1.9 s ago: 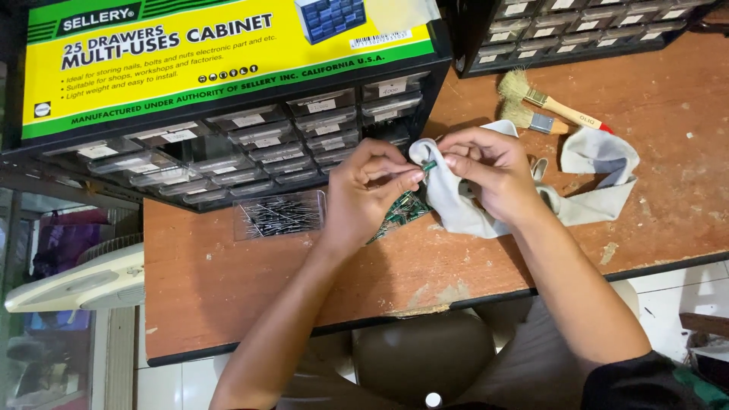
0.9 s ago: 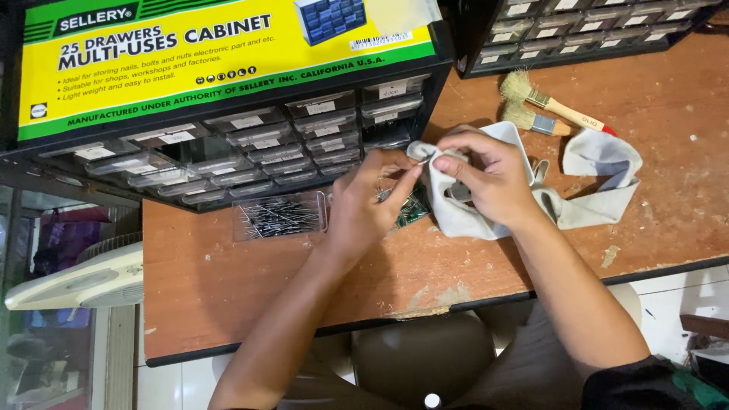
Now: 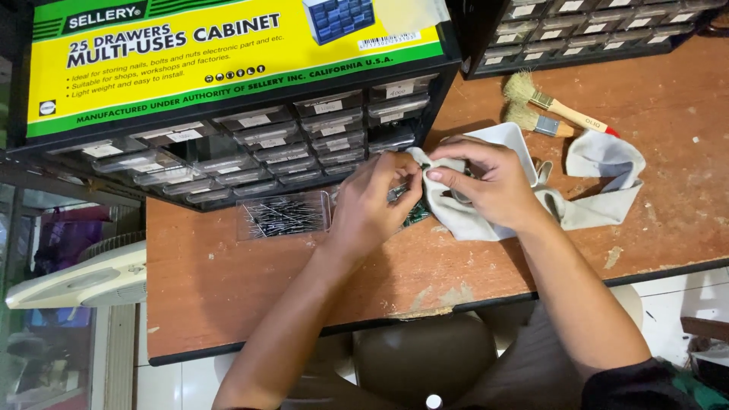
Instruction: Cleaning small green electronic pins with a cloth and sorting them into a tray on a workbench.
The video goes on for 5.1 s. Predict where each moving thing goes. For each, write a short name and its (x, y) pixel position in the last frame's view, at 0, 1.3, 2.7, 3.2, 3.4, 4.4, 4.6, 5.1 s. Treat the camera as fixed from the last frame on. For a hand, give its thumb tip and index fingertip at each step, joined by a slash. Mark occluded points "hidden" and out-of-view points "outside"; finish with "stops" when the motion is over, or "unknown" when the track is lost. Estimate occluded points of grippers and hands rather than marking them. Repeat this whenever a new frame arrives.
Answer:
light grey cloth: (467, 220) (469, 221) (467, 221) (465, 221) (464, 223) (469, 216) (468, 215) (537, 167)
left hand: (421, 171)/(414, 173) (419, 172)/(412, 175) (431, 172)/(418, 151) (429, 174)/(429, 161) (430, 176)/(428, 165) (423, 166)/(423, 153) (425, 171)/(421, 150) (443, 187)/(444, 174)
right hand: (431, 176)/(431, 158) (426, 176)/(423, 164) (429, 180)/(430, 178) (430, 179)/(431, 172) (425, 180)/(422, 174) (445, 164)/(446, 160) (440, 165)/(440, 154) (595, 111)/(593, 94)

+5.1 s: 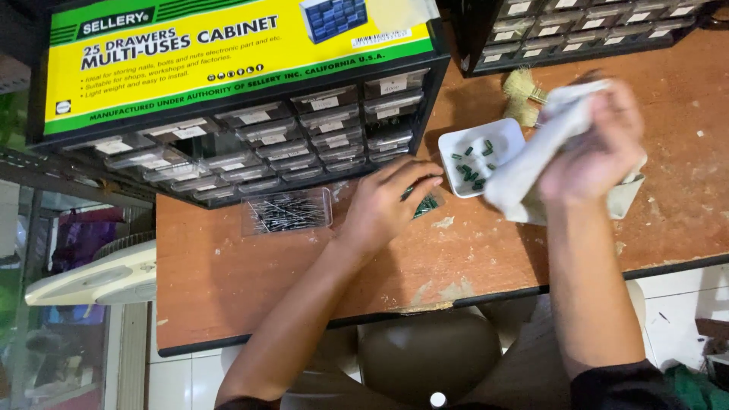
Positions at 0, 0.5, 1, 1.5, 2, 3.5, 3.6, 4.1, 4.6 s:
light grey cloth: (532, 163) (531, 164) (477, 207) (475, 211) (472, 209) (468, 212) stops
left hand: (438, 184)/(439, 171) (419, 184)/(437, 182) (403, 208)/(405, 217) (403, 203)/(410, 205) (404, 201)/(412, 195) (399, 175)/(405, 176) (404, 171)/(406, 178) (418, 178)/(424, 173) (419, 179)/(416, 173)
right hand: (588, 107)/(585, 90) (587, 101)/(578, 96) (467, 146)/(463, 140) (456, 148)/(455, 149) (457, 144)/(456, 143) (444, 155)/(442, 156) (439, 159)/(440, 161) (443, 154)/(435, 156) (428, 171)/(425, 166)

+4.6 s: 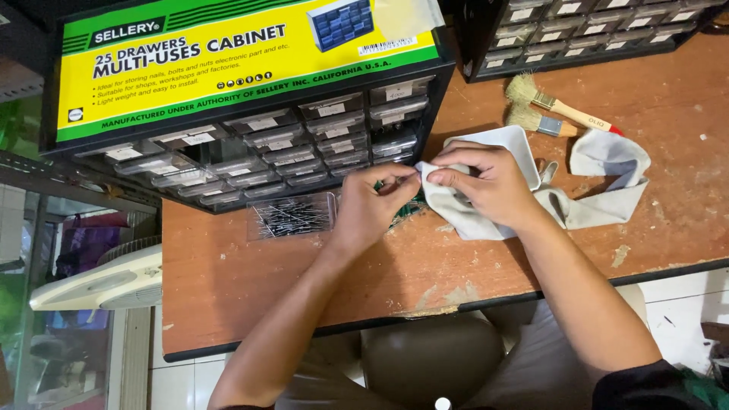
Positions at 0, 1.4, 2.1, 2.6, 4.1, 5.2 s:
left hand: (422, 183)/(419, 177) (421, 179)/(415, 177) (415, 177)/(414, 180) (420, 184)/(413, 180) (418, 174)/(419, 169) (431, 185)/(434, 171)

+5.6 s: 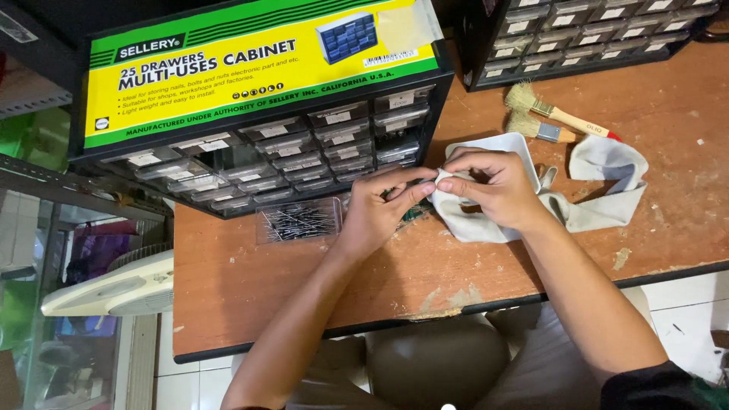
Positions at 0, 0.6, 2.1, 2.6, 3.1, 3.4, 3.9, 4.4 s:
small green electronic pin: hidden hidden hidden (428, 183) (424, 170) (417, 167) (429, 180) hidden
left hand: (434, 190)/(436, 172) (434, 193)/(435, 180) (413, 190)/(405, 193) (428, 188)/(428, 174) (422, 176)/(426, 166) (418, 172)/(417, 167) (434, 183)/(437, 190) (436, 199)/(440, 202)

